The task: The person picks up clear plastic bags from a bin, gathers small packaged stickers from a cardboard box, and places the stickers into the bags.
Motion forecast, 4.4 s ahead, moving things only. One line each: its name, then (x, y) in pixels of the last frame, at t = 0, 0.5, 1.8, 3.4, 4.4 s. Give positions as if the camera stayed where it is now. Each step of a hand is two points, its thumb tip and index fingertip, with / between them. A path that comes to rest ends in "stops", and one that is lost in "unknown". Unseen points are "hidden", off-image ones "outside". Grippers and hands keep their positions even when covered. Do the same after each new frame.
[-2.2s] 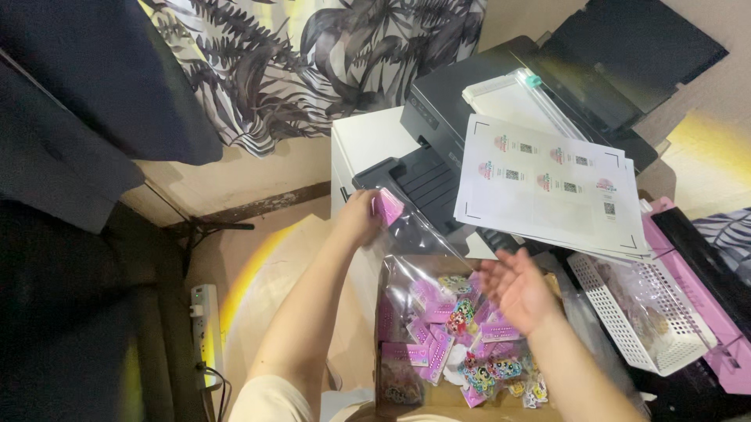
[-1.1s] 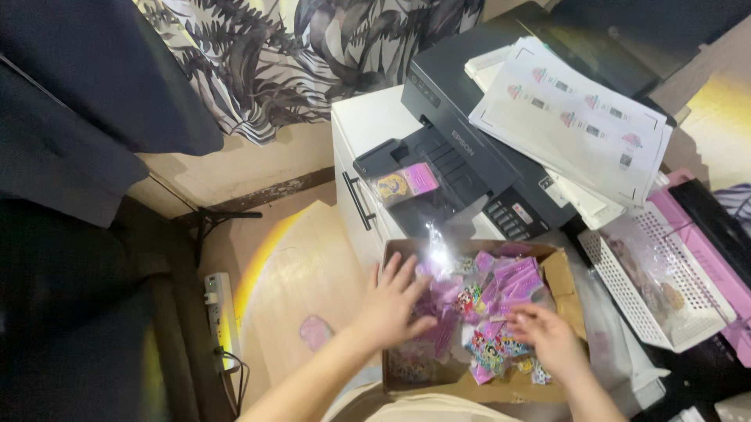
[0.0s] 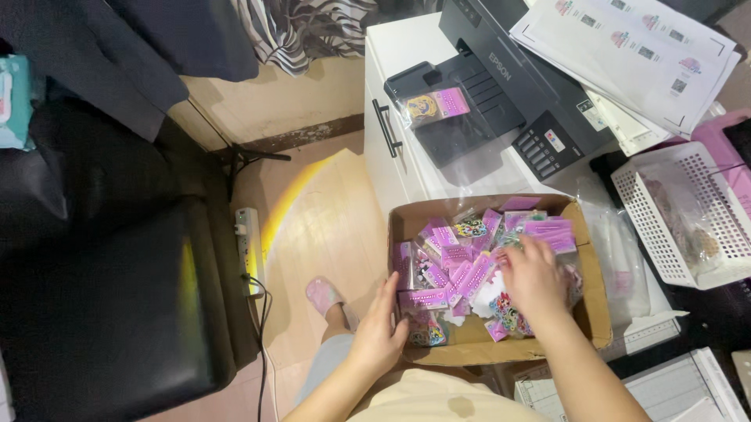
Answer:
clear plastic bag with a sticker pack inside: (442, 118) (442, 118) (442, 118) (442, 118) (517, 277)
brown cardboard box of sticker packs: (495, 279) (499, 278) (501, 272) (511, 250) (511, 250)
left hand: (402, 329)/(396, 281) (398, 330)/(391, 278) (425, 296)/(422, 264) (427, 213)/(455, 166) (473, 286)/(455, 235)
right hand: (500, 276)/(502, 257) (429, 291)/(429, 257) (487, 320)/(512, 289) (491, 347)/(535, 351) (565, 296)/(574, 274)

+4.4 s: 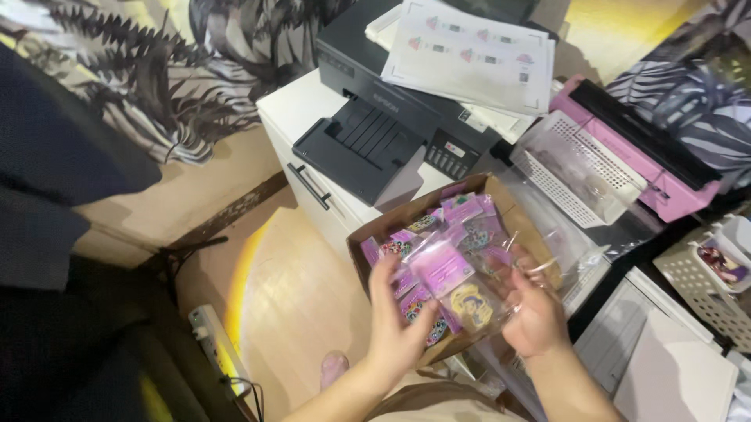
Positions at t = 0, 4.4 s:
clear plastic bag with a sticker pack inside: (472, 277) (367, 158)
left hand: (438, 311)/(406, 270) (295, 284)/(294, 259)
right hand: (515, 279)/(513, 257) (416, 297)/(437, 278)

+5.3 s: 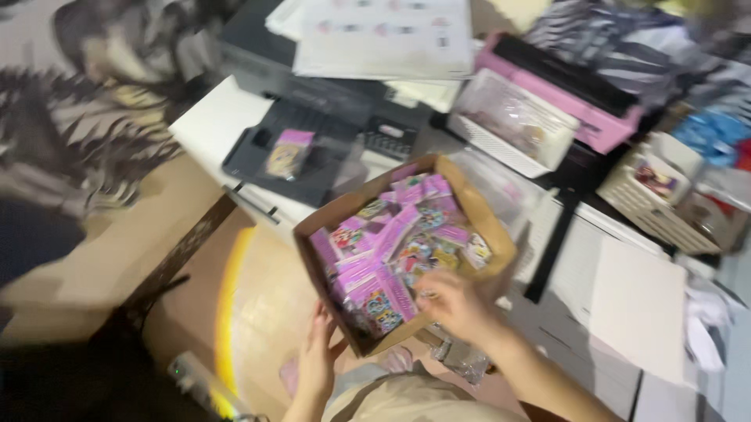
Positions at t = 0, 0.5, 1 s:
right hand: (420, 307)/(416, 293) outside outside

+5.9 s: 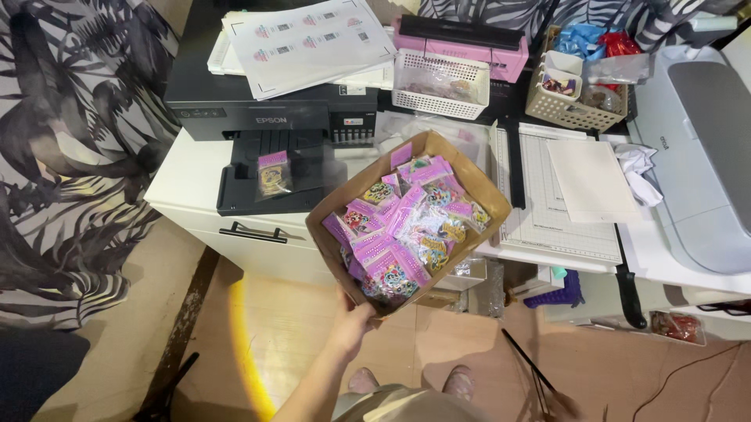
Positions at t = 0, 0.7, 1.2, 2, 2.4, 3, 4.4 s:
brown cardboard box of sticker packs: (407, 223) (390, 261) (411, 228) (413, 218) stops
bunch of pink-topped packs with yellow and blue stickers: hidden hidden hidden (423, 197) (359, 215) (311, 231) (403, 207)
left hand: (374, 318)/(362, 290) (342, 332)/(326, 306) (379, 293)/(348, 280) (357, 264)/(353, 248) (376, 248)/(369, 231) (321, 253)/(325, 246) (385, 225)/(394, 227)
right hand: (553, 386)/(533, 380) (509, 281)/(504, 274) (444, 249)/(442, 232) (451, 202)/(453, 197) (430, 236)/(423, 206) (435, 210)/(440, 207) (449, 222)/(450, 216)

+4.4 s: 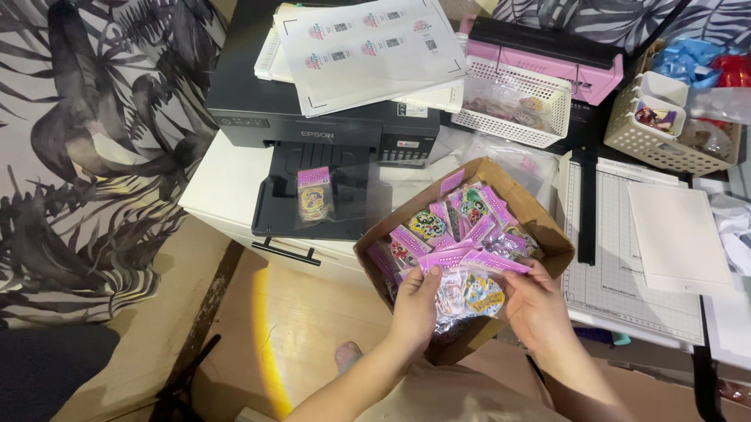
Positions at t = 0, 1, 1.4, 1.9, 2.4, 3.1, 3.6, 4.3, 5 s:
bunch of pink-topped packs with yellow and blue stickers: (474, 285) (575, 320) (580, 308) (569, 281) (567, 293) (623, 279) stops
bunch of pink-topped packs with colorful cartoon stickers: hidden hidden hidden hidden hidden (426, 256) (418, 283) (485, 309) (465, 268)
left hand: (437, 275)/(446, 278) (445, 290)/(434, 265) (419, 279)/(430, 265) (506, 300)/(492, 292) (524, 288)/(527, 297) (437, 293)/(442, 271) (421, 278)/(412, 264) (500, 310)/(479, 278) (457, 276)/(446, 268)
right hand: (511, 280)/(514, 273) (580, 336)/(600, 333) (570, 344)/(589, 322) (573, 284)/(575, 265) (578, 294)/(564, 281) (631, 280)/(677, 269) (434, 322)/(447, 279) (489, 312)/(489, 284) (618, 280)/(621, 252)

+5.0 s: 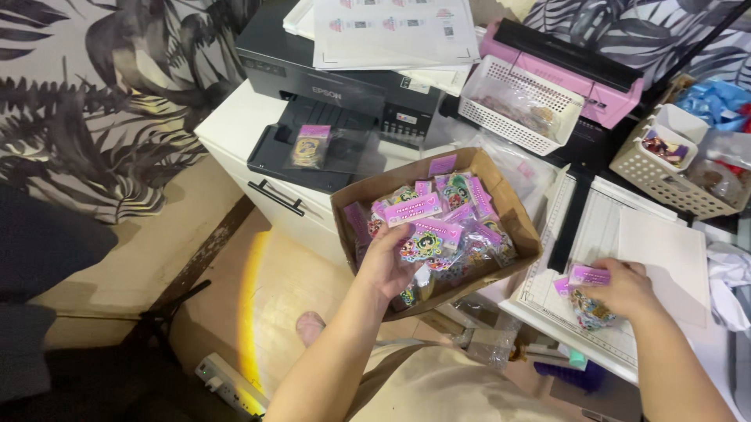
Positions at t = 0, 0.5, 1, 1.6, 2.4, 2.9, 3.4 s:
bunch of pink-topped packs with yellow and blue stickers: (590, 297) (591, 245) (462, 256) (463, 257) (507, 263) (478, 283) (463, 362)
bunch of pink-topped packs with colorful cartoon stickers: (422, 232) (420, 248) (435, 273) (439, 269) (442, 259) (465, 318) (423, 369)
left hand: (412, 236)/(405, 228) (408, 255)/(412, 239) (445, 267)/(427, 234) (440, 242)/(452, 236) (431, 254)/(427, 248) (440, 266)/(471, 285) (419, 351)/(430, 337)
right hand: (584, 296)/(596, 271) (605, 258)/(609, 246) (466, 257)/(464, 233) (469, 253)/(468, 236) (529, 272)/(519, 252) (488, 284)/(489, 268) (484, 372)/(485, 336)

